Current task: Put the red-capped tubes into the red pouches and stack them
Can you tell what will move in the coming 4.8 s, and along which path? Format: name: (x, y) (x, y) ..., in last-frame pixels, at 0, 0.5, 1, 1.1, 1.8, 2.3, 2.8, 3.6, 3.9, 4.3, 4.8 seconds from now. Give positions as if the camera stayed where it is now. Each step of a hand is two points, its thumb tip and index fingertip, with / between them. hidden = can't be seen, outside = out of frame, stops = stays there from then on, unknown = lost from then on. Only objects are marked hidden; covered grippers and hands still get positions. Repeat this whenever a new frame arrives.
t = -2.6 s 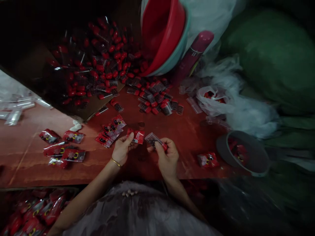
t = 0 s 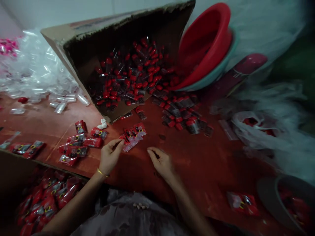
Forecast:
red-capped clear tube: (140, 113) (143, 114) (165, 141) (171, 149) (168, 159) (168, 156) (169, 156) hidden hidden hidden hidden
red printed pouch: hidden hidden hidden hidden hidden hidden (140, 129) (152, 134) (152, 138) (155, 136) (164, 136)
left hand: (123, 143)/(124, 142) (137, 126)/(135, 120) (164, 145)/(165, 139) (166, 154)/(169, 147) (168, 161)/(170, 156) (166, 160)/(169, 156) (141, 134)/(142, 129) (152, 139)/(151, 131) (156, 139)/(154, 141) (154, 138)/(150, 141) (154, 136)/(150, 118)
right hand: (150, 150)/(146, 150) (142, 117)/(145, 114) (170, 149)/(169, 139) (184, 149)/(176, 141) (168, 147)/(160, 143) (168, 154)/(166, 150) (174, 147)/(172, 147) (158, 136)/(153, 137) (158, 142)/(155, 146) (164, 139)/(159, 143) (171, 138)/(166, 141)

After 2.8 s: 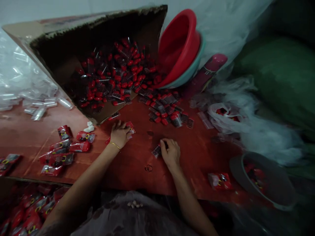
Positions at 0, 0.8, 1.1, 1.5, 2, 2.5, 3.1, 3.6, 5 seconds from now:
red-capped clear tube: (158, 150) hidden hidden hidden hidden hidden (159, 147) (163, 148) (159, 159)
red printed pouch: (129, 128) (140, 131) (140, 135) (143, 133) (151, 132) (142, 133) (140, 139) (140, 138) (146, 144)
left hand: (130, 133)/(131, 128) (140, 136)/(139, 128) (143, 135)/(142, 138) (142, 135)/(139, 138) (142, 133)/(137, 116) (146, 132)/(142, 132) (145, 137)/(139, 139) (143, 135)/(139, 140) (147, 140)/(145, 145)
right hand: (161, 141)/(160, 141) (145, 133)/(141, 134) (146, 138)/(143, 142) (152, 134)/(147, 139) (157, 132)/(153, 136) (156, 138)/(150, 139) (157, 149)/(163, 149) (159, 151)/(161, 145) (161, 165)/(156, 157)

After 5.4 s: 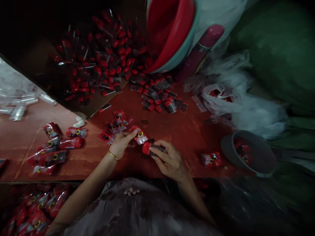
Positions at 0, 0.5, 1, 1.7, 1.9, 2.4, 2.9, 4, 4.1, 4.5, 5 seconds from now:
red-capped clear tube: (153, 149) (152, 146) (148, 140) (142, 136) (143, 135) hidden hidden hidden hidden hidden hidden
red printed pouch: (139, 134) (140, 133) (137, 131) (129, 130) (129, 135) (130, 133) hidden hidden hidden hidden hidden
red printed pouch: hidden hidden hidden hidden hidden hidden hidden (140, 121) (137, 118) (133, 130) (136, 126)
left hand: (139, 130)/(138, 136) (146, 138)/(145, 140) (147, 138)/(145, 137) (141, 133)/(142, 133) (143, 136)/(142, 134) (138, 136)/(140, 139) (82, 132)/(88, 132) (135, 124)/(134, 116) (136, 125)/(133, 118) (138, 129)/(136, 133) (136, 126)/(132, 128)
right hand: (155, 155)/(150, 148) (153, 150)/(151, 139) (149, 145)/(150, 132) (146, 142)/(148, 131) (149, 139)/(147, 137) (138, 138)/(136, 142) (128, 117)/(131, 113) (139, 122)/(137, 123) (142, 122)/(139, 124) (140, 129)/(141, 139) (151, 123)/(151, 121)

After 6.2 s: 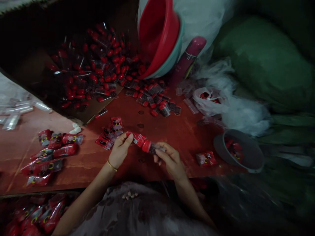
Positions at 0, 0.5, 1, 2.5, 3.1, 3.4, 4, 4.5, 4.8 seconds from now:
red-capped clear tube: (153, 148) (149, 146) (148, 138) (156, 130) (156, 130) (156, 130) (156, 130) (157, 132) (158, 134)
red printed pouch: (136, 139) (136, 135) (142, 135) (147, 138) (144, 132) (141, 139) (138, 136) (134, 135) (131, 134)
left hand: (133, 135)/(135, 137) (139, 139)/(139, 136) (142, 138)/(143, 133) (150, 147)/(147, 139) (141, 136)/(144, 137) (141, 138)/(141, 138) (139, 137)/(137, 140) (133, 133)/(129, 138) (131, 133)/(127, 137)
right hand: (156, 150)/(154, 149) (152, 149)/(150, 149) (151, 142)/(148, 140) (156, 140)/(151, 137) (151, 139)/(147, 135) (145, 138)/(143, 139) (142, 137)/(142, 144) (155, 138)/(163, 128) (157, 138)/(160, 133)

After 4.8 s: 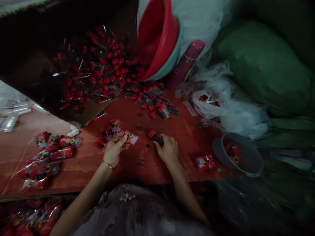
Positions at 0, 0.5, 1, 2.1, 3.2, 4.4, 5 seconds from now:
red-capped clear tube: (156, 138) (150, 152) (147, 147) (125, 144) hidden hidden hidden
red printed pouch: (129, 137) (134, 139) (133, 137) (124, 135) (53, 141) stops
red-capped clear tube: hidden hidden hidden hidden (143, 130) (152, 136) (152, 136)
left hand: (128, 136)/(125, 140) (133, 138)/(132, 142) (140, 144)/(138, 141) (131, 139)/(134, 139) (113, 129)/(113, 121) (77, 133)/(74, 131) (106, 135)/(106, 133)
right hand: (155, 141)/(158, 136) (152, 157)/(152, 146) (148, 152)/(149, 142) (135, 150)/(138, 135) (139, 141)/(139, 133) (131, 142)/(128, 140) (133, 141)/(130, 140)

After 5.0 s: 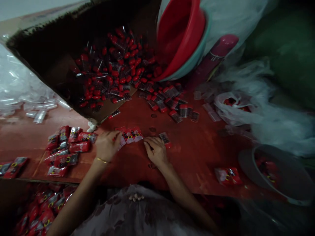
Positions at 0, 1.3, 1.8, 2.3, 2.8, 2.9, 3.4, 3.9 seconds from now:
red-capped clear tube: (165, 140) (165, 140) (165, 140) (165, 140) (168, 143) (165, 148) (161, 147) (163, 157)
red printed pouch: (137, 134) (141, 131) (143, 133) (145, 138) (146, 137) (148, 138) (145, 138) (148, 140)
left hand: (120, 134)/(120, 132) (142, 135)/(142, 133) (145, 136)/(142, 145) (148, 138)/(146, 137) (147, 134)/(145, 136) (148, 135)/(146, 136) (147, 136)/(144, 137) (151, 140)/(150, 138)
right hand: (146, 142)/(143, 141) (147, 134)/(144, 138) (147, 138)/(146, 144) (150, 136)/(151, 145) (173, 141)/(162, 137) (173, 144)/(164, 139) (167, 150)/(163, 147) (174, 158)/(167, 157)

